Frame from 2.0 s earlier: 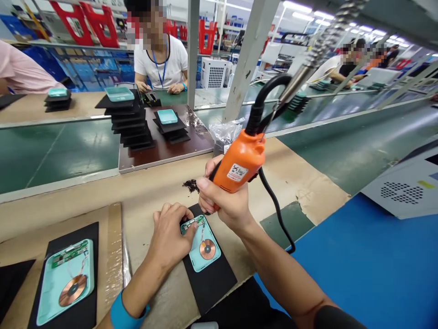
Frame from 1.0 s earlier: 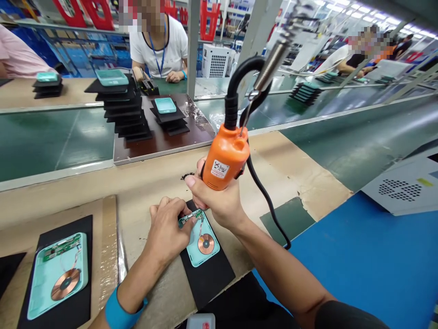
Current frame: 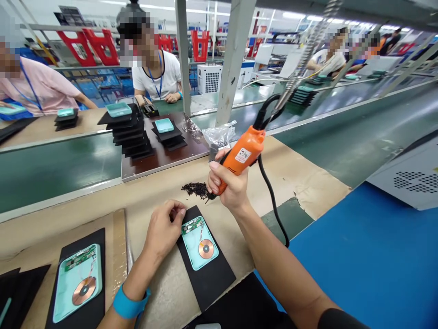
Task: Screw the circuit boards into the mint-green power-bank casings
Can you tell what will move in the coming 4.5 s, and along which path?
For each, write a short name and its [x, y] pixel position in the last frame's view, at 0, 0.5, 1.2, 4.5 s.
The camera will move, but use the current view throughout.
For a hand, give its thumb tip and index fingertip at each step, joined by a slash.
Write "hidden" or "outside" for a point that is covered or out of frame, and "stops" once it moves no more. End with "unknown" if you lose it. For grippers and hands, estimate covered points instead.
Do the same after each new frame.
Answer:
orange electric screwdriver: [237, 161] [229, 164] [238, 175] [192, 183]
left hand: [183, 209]/[185, 211] [181, 195]/[186, 200] [185, 212]/[188, 220] [189, 225]/[192, 212]
right hand: [211, 161]/[219, 158] [212, 158]/[219, 160] [217, 163]/[222, 164] [134, 216]/[158, 199]

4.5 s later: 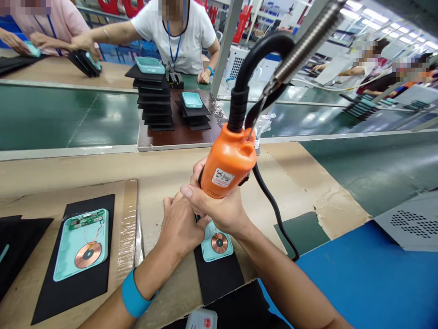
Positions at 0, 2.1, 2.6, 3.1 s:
orange electric screwdriver: [223, 172] [259, 185] stops
mint-green casing on black foam pad: [216, 239] [346, 185] [307, 180] [304, 181]
right hand: [172, 196]/[197, 181] [370, 173]/[372, 168] [304, 178]/[313, 172] [300, 183]/[314, 177]

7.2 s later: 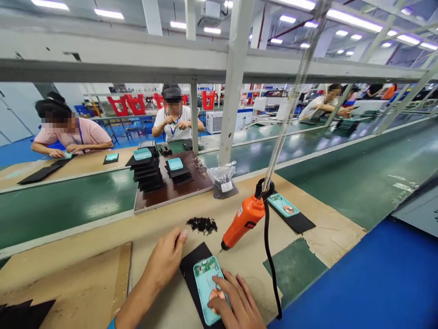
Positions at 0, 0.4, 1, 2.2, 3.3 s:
orange electric screwdriver: [242, 222] [242, 222] [242, 222] [218, 203] [209, 205]
left hand: [186, 228]/[180, 244] [185, 247]/[181, 263] [177, 244]/[174, 262] [177, 236]/[176, 260] [192, 264]/[193, 261]

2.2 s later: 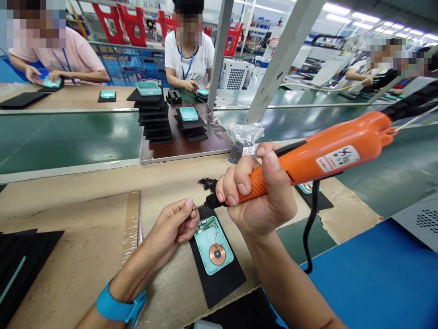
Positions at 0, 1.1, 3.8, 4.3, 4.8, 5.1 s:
orange electric screwdriver: [305, 163] [263, 166] [282, 152] [288, 151] [290, 152] [295, 152]
mint-green casing on black foam pad: [213, 245] [213, 245] hidden [222, 238] stops
left hand: [197, 198]/[193, 220] [206, 224]/[206, 221] unknown
right hand: [269, 142]/[263, 154] [218, 176]/[231, 177] [248, 152]/[253, 154] [258, 146]/[262, 159] stops

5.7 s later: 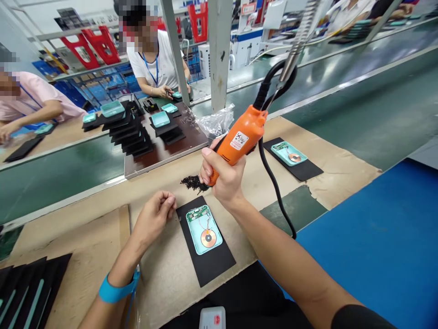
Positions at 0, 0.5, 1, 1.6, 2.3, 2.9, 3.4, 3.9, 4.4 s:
orange electric screwdriver: [236, 144] [230, 156] [219, 160] [218, 163] [225, 160] [228, 157] [201, 162] [170, 175] [162, 178]
left hand: [178, 195]/[176, 205] [180, 201]/[177, 217] [178, 198]/[176, 221] [182, 200]/[177, 229] [181, 203]/[185, 217] [180, 200]/[184, 218] [188, 214]/[184, 204] [192, 218]/[191, 215] [191, 217]/[192, 211]
right hand: [204, 147]/[213, 152] [199, 154]/[212, 155] [190, 158]/[207, 159] [186, 169]/[202, 167] [194, 164]/[206, 163] [200, 162]/[209, 162] [164, 179]/[186, 172] [148, 188]/[166, 182] [140, 201]/[160, 187]

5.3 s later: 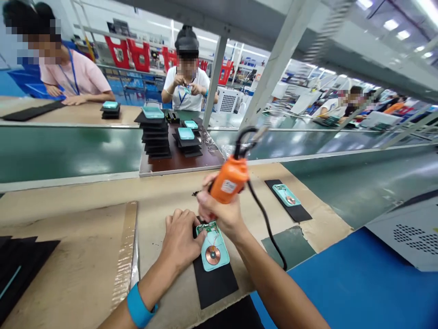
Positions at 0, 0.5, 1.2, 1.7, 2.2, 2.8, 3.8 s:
orange electric screwdriver: [227, 185] [266, 197] [266, 201] stops
mint-green casing on black foam pad: [212, 246] [209, 244] [262, 293] [301, 188] [286, 189] [287, 187] [290, 189]
left hand: [200, 230]/[199, 228] [200, 229]/[197, 220] [189, 207]/[194, 212] [213, 230]/[200, 228] [211, 230]/[200, 229] [213, 233]/[201, 234] [212, 233]/[202, 235]
right hand: [197, 195]/[208, 187] [240, 208]/[255, 198] [267, 292]/[259, 243] [301, 183]/[300, 183] [290, 184]/[291, 182] [281, 192]/[287, 188] [284, 195]/[293, 191]

